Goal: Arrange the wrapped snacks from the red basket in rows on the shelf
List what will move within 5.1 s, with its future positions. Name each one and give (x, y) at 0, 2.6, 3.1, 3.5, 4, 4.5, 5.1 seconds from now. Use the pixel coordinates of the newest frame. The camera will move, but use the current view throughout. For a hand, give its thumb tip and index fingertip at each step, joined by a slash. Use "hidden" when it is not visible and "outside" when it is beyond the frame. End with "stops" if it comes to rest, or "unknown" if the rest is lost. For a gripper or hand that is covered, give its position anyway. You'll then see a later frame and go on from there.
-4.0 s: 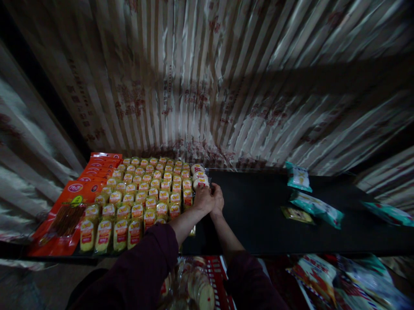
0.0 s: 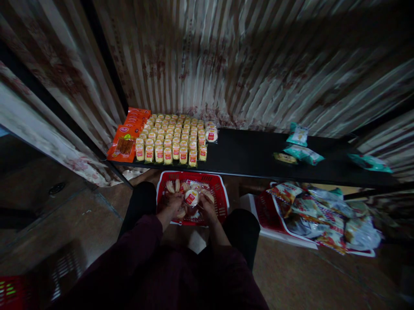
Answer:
round white wrapped cake with red label: (191, 197) hidden (201, 190) (209, 192) (211, 190) (221, 179) (225, 157)

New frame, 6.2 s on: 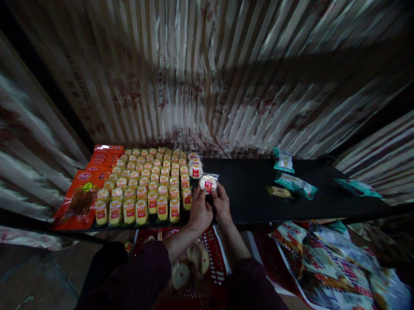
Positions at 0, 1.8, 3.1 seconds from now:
round white wrapped cake with red label: (208, 184) (198, 175) (197, 176)
left hand: (206, 206)/(206, 189) (206, 186)/(208, 182) (206, 188)/(210, 184)
right hand: (212, 188)/(214, 182) (203, 182)/(203, 178) (204, 185)/(204, 178)

